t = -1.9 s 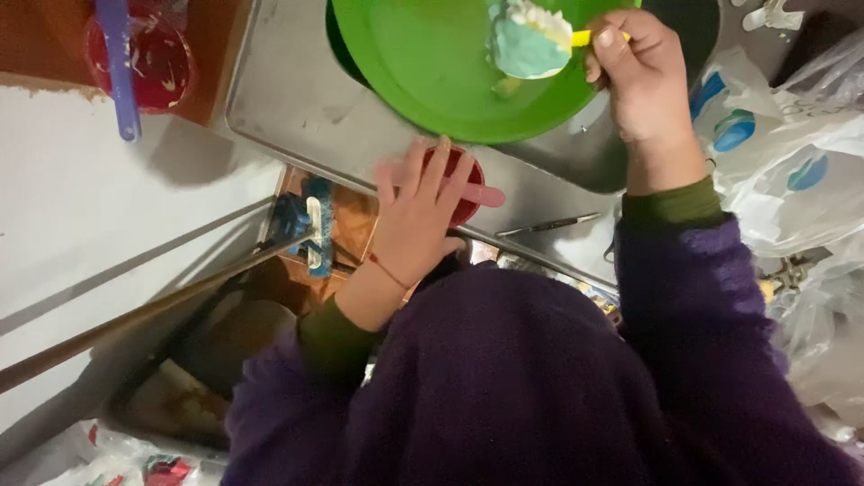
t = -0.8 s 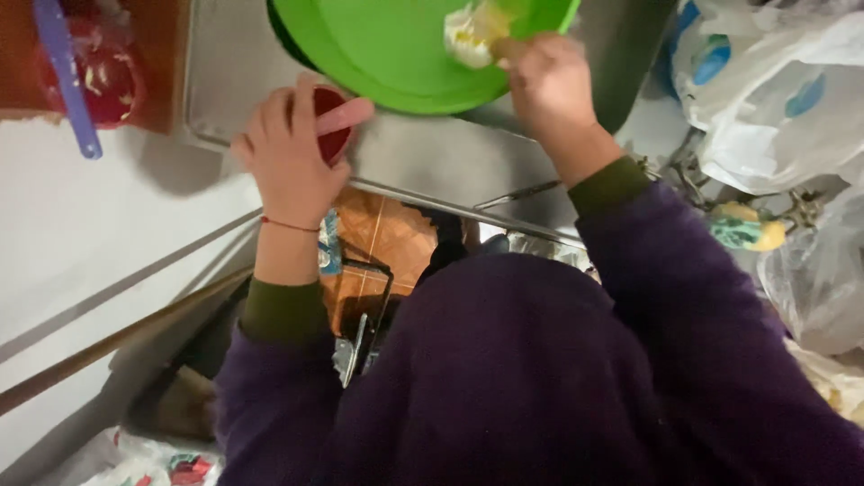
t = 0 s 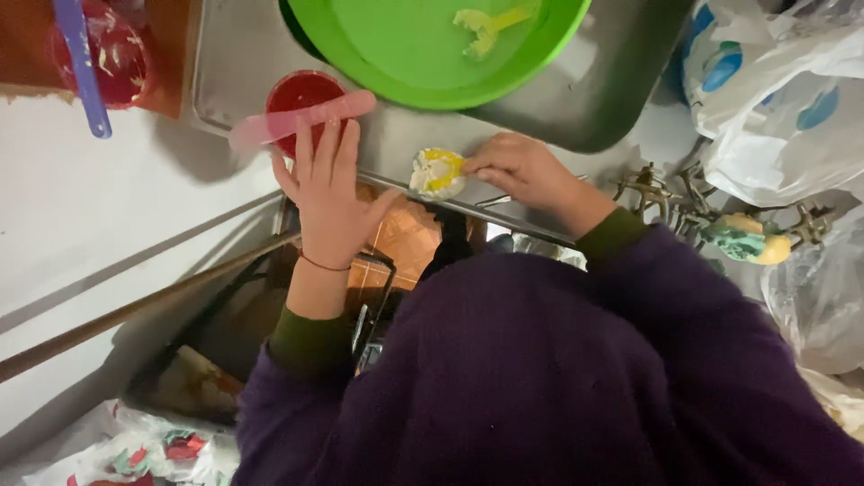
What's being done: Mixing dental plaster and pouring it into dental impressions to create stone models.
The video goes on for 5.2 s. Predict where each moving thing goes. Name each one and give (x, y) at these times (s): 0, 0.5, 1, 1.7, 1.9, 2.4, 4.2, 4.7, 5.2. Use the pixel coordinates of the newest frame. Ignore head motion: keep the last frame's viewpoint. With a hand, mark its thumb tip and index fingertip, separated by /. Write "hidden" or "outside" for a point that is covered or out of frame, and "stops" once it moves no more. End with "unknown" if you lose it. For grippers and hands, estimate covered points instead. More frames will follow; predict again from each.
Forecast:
yellow impression tray with U-shaped green mold: (486, 30) (486, 30) (489, 9) outside outside outside hidden hidden outside
left hand: (399, 187)/(345, 122) (387, 189)/(354, 147) (382, 218)/(367, 187) (378, 229)/(367, 205) (381, 231)/(372, 206) (378, 235)/(367, 213) outside outside outside
right hand: (481, 173)/(471, 167) (488, 132)/(493, 134) unknown

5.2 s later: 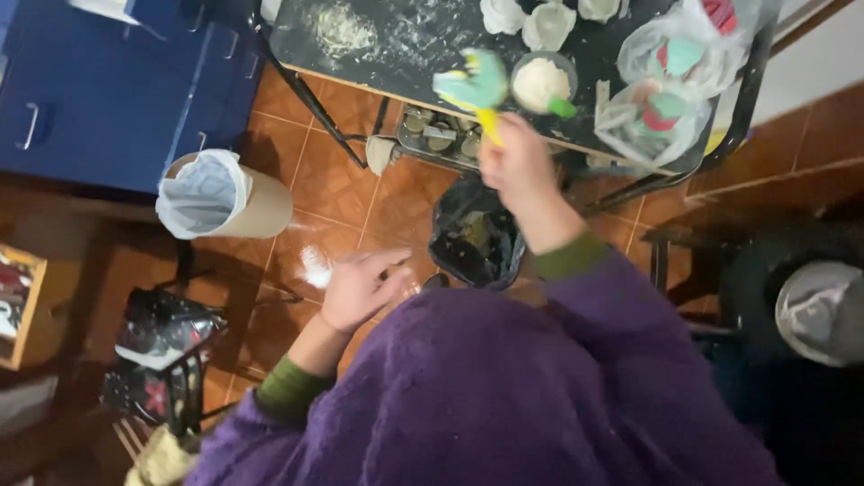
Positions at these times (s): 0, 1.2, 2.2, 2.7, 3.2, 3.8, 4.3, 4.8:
yellow impression tray with U-shaped green mold: (477, 86) (466, 57) (466, 57) (466, 57) (466, 57) hidden hidden hidden
thin metal carving tool: hidden hidden outside hidden hidden (322, 202) (74, 189) outside
left hand: (409, 276)/(408, 258) (430, 234)/(435, 217) (537, 271)/(535, 237) (500, 305)/(487, 278) (265, 452)/(247, 440) (158, 444)/(146, 441) (45, 343)/(42, 346) (38, 349)/(30, 354)
right hand: (497, 120)/(489, 127) (501, 241)/(502, 214) outside (761, 174)/(754, 159) (537, 236)/(535, 223) (342, 192)/(345, 186) (110, 190)/(101, 184) outside

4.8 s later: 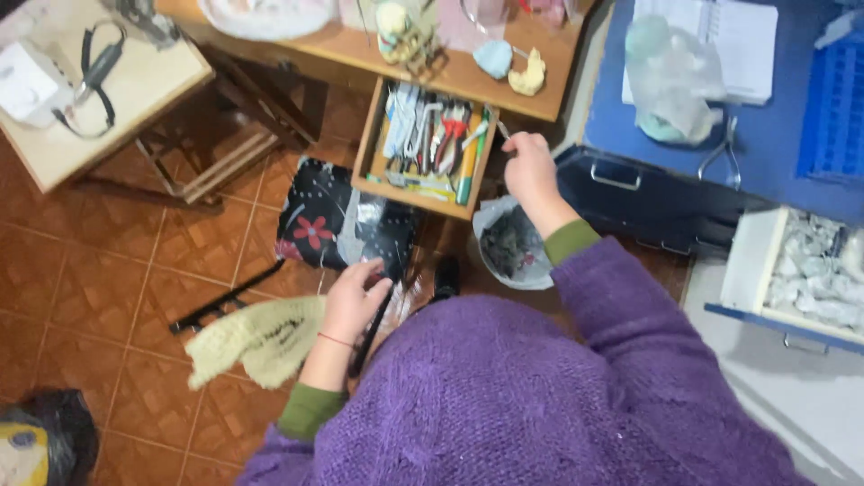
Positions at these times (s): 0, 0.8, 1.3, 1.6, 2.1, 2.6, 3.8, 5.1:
pale yellow towel: (259, 340) (245, 337) (241, 327) (222, 305) (235, 450) outside outside (249, 331)
left hand: (386, 284)/(378, 263) (318, 310)/(308, 300) (306, 301)/(306, 299) (249, 345)/(246, 324) (216, 437)/(214, 413) outside outside (290, 313)/(305, 283)
right hand: (520, 157)/(512, 146) (504, 152)/(491, 134) (554, 258)/(550, 245) (514, 331)/(505, 321) (212, 419)/(204, 396) outside outside outside

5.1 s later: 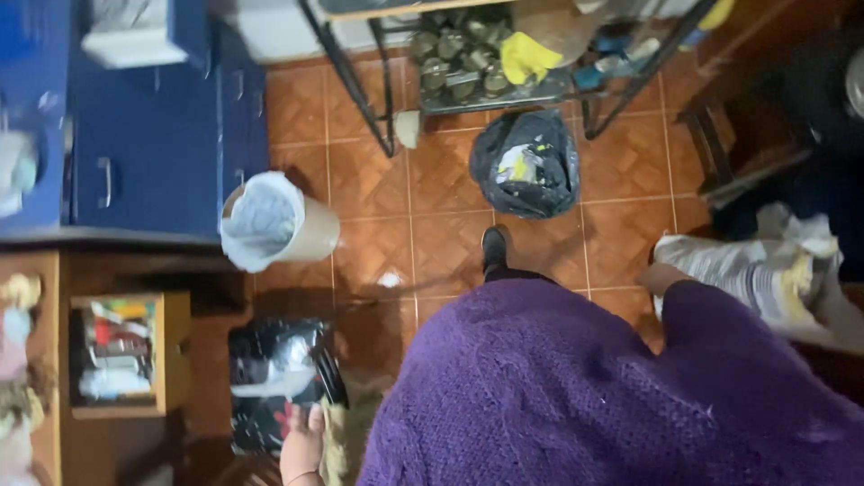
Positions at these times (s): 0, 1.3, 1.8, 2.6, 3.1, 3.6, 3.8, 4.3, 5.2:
left hand: (317, 405)/(297, 398) outside outside outside outside outside outside outside outside
right hand: (634, 282)/(636, 281) (626, 33)/(622, 32) outside outside outside outside outside outside outside

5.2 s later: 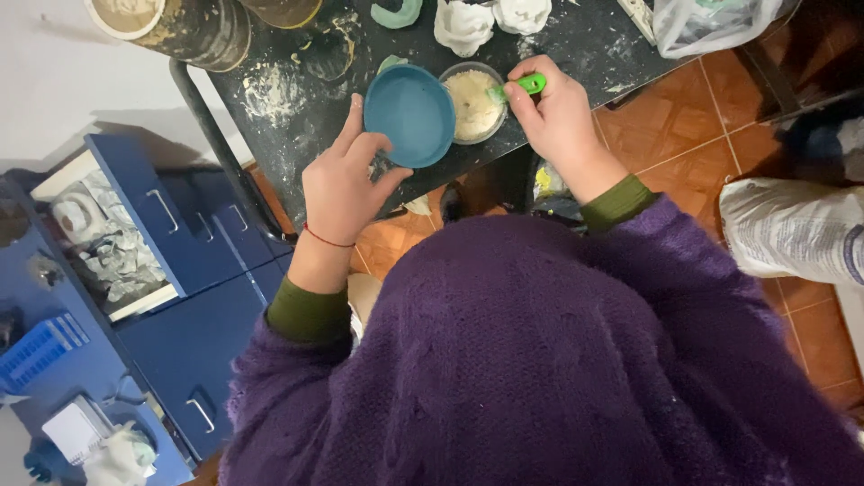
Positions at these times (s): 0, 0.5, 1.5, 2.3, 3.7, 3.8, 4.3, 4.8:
green-handled spatula: (521, 86) (522, 84) (526, 90) (515, 99) (500, 101) (501, 103) (500, 95) (497, 90)
blue water bowl: (408, 116) (407, 113) outside hidden hidden hidden hidden hidden
left hand: (406, 172)/(380, 152) (405, 169)/(378, 148) (375, 64)/(346, 50) outside (470, 150)/(451, 74) stops
right hand: (508, 87)/(516, 77) (508, 86)/(517, 76) (515, 90)/(522, 81) (506, 101)/(510, 88) (484, 117)/(480, 102) (483, 119)/(480, 103) (484, 111)/(483, 95) (480, 108)/(479, 92)

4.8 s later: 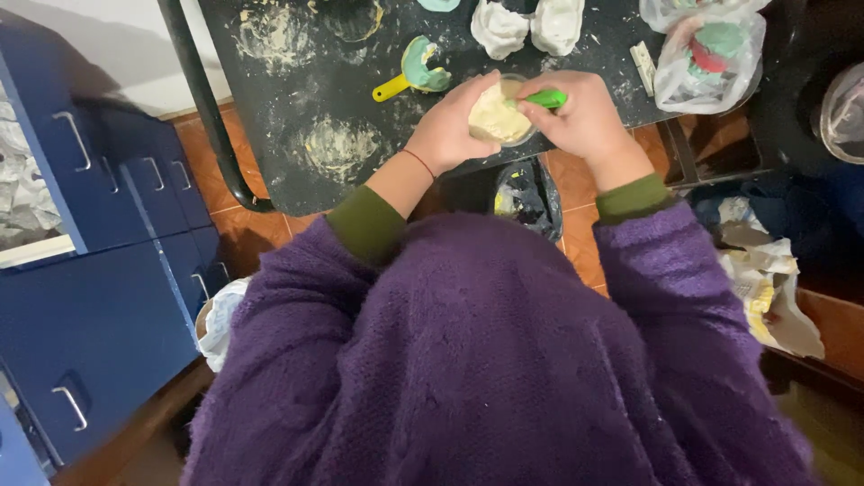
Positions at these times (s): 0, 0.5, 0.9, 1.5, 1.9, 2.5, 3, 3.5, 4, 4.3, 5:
green-handled spatula: (541, 99) (534, 94) (525, 107) (523, 100) (524, 110) (523, 103) (521, 105) (521, 107) (520, 108) (551, 119) (526, 103)
right hand: (520, 111)/(523, 96) (513, 107)/(514, 92) (506, 118)/(509, 107) (504, 111)/(505, 99) (505, 121)/(510, 113) (504, 114)/(505, 104) (502, 114)/(503, 103) (506, 115)/(505, 105) (501, 115)/(505, 110) (523, 122)/(526, 114) (507, 109)/(508, 99)

